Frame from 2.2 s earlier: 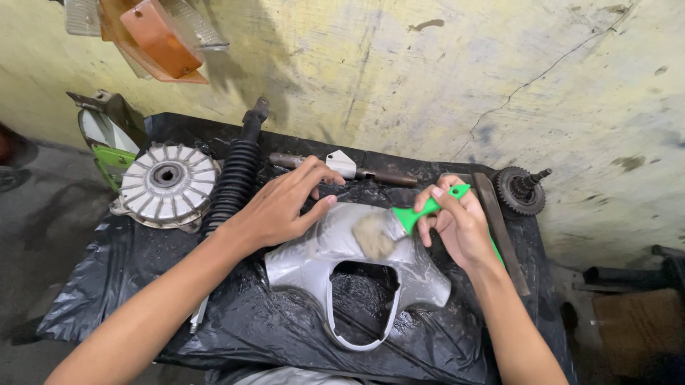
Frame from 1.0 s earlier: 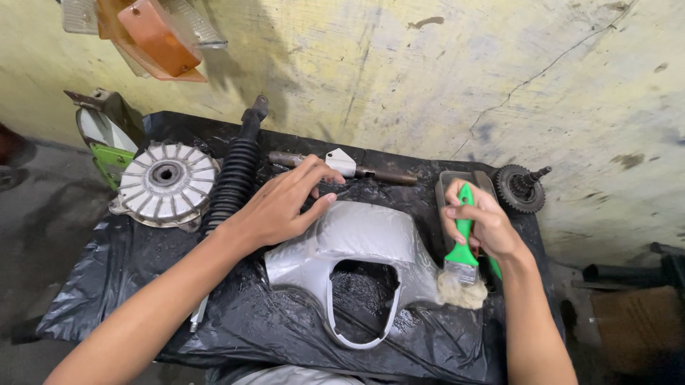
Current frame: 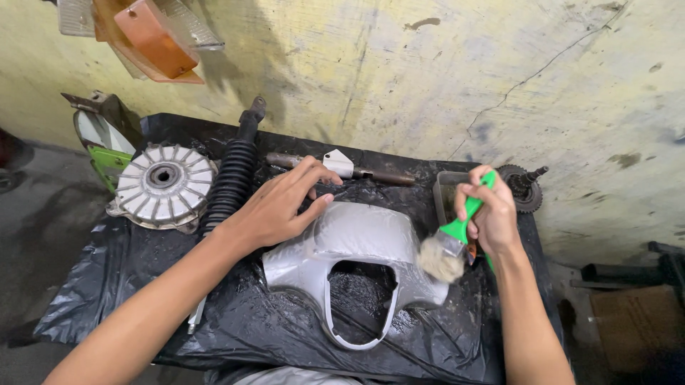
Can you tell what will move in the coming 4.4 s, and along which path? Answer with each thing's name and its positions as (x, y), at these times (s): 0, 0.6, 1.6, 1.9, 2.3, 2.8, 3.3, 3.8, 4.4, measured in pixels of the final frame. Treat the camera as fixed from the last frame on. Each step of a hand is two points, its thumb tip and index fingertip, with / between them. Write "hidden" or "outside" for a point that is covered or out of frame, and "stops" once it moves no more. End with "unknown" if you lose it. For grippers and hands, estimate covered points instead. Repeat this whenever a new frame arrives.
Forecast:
green-handled paintbrush: (457, 229) (462, 241) (455, 227) (452, 261) (435, 261) (442, 241) (446, 274) (449, 279) (457, 233)
right hand: (470, 184)/(477, 180) (456, 195)/(462, 189) (471, 182)/(477, 180) (435, 217)/(440, 210) (442, 210)/(447, 206) (463, 195)/(469, 190) (438, 238)/(441, 230) (443, 253)/(448, 238) (468, 195)/(478, 189)

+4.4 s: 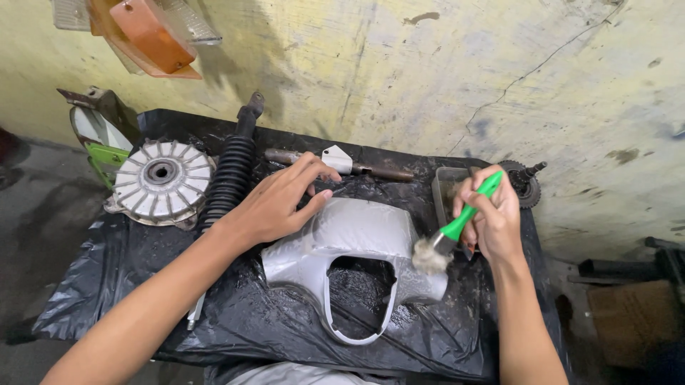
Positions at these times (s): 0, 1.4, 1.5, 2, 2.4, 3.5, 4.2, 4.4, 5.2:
green-handled paintbrush: (455, 228) (422, 195) (421, 196) (464, 206) (421, 198) (406, 199) (419, 201) (394, 206) (430, 204)
right hand: (466, 190)/(476, 183) (451, 185)/(462, 184) (451, 186)/(461, 185) (493, 185)/(505, 183) (451, 186)/(464, 186) (434, 194)/(448, 192) (446, 190)/(458, 188) (421, 202)/(436, 197) (457, 189)/(468, 187)

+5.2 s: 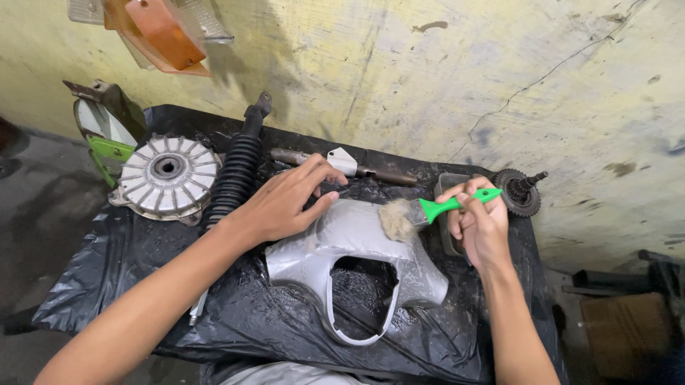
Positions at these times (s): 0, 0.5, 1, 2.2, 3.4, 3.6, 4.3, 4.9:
green-handled paintbrush: (435, 209) (423, 213) (462, 212) (407, 204) (429, 212) (395, 209) (424, 210) (446, 221)
right hand: (462, 194)/(472, 193) (452, 197)/(459, 194) (490, 191)/(499, 190) (435, 199)/(441, 198) (460, 197)/(469, 201) (419, 207)/(430, 205) (452, 202)/(463, 202) (483, 205)/(491, 204)

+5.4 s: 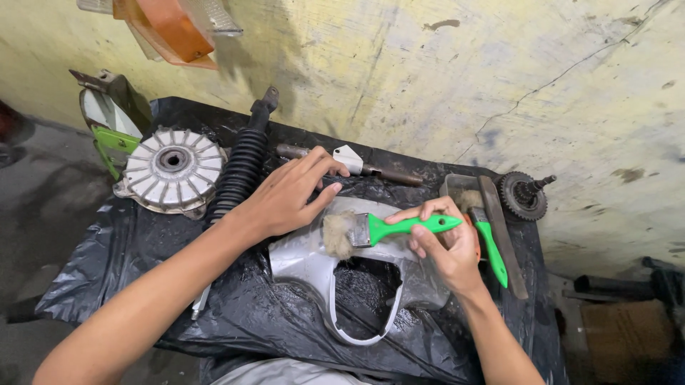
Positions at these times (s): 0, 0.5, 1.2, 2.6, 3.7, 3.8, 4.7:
green-handled paintbrush: (383, 229) (466, 227) (460, 221) (461, 216) (384, 203) (397, 203) (362, 206)
left hand: (339, 189)/(342, 177) (339, 188)/(342, 178) (339, 189)/(341, 179) (338, 189)/(340, 180) (340, 189)/(342, 180) (339, 189)/(341, 179) (324, 184)/(341, 175)
right hand: (414, 228)/(425, 222) (496, 209)/(509, 208) (492, 202)/(505, 203) (489, 198)/(501, 202) (413, 211)/(422, 208) (430, 205)/(436, 203) (376, 229)/(386, 226)

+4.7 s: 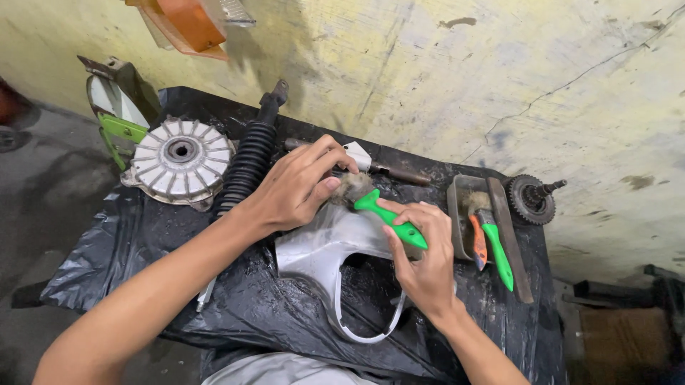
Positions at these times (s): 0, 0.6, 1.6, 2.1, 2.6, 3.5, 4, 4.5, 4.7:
green-handled paintbrush: (372, 204) (342, 226) (335, 233) (336, 299) (339, 306) (313, 287) (330, 312) (366, 357) (422, 315)
right hand: (386, 228)/(396, 225) (357, 251)/(365, 248) (356, 252)/(355, 255) (358, 304)/(359, 302) (360, 307)/(359, 307) (343, 305)/(338, 298) (345, 329)/(331, 318) (391, 361)/(381, 359) (437, 325)/(429, 325)

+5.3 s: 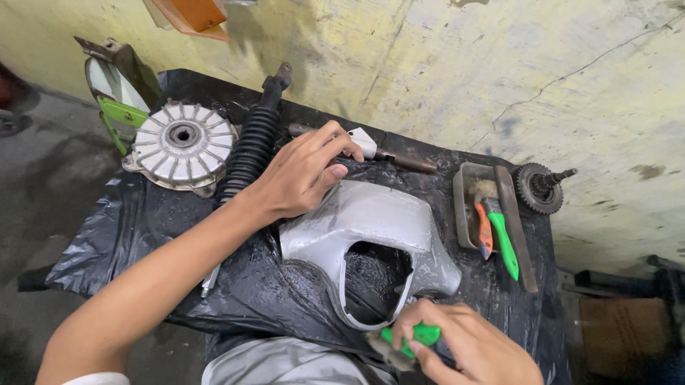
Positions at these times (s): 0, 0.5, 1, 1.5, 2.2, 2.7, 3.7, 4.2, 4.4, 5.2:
green-handled paintbrush: (398, 340) (368, 337) (438, 212) (355, 233) (418, 186) (464, 193) (424, 183) (466, 191) (470, 193) (454, 186)
right hand: (410, 340)/(402, 339) (385, 336)/(377, 339) (478, 203)/(494, 208) (388, 227)/(392, 222) (450, 179)/(464, 179) (500, 180)/(512, 179) (453, 178)/(467, 178) (503, 176)/(516, 178) (507, 177)/(519, 180) (491, 174)/(499, 176)

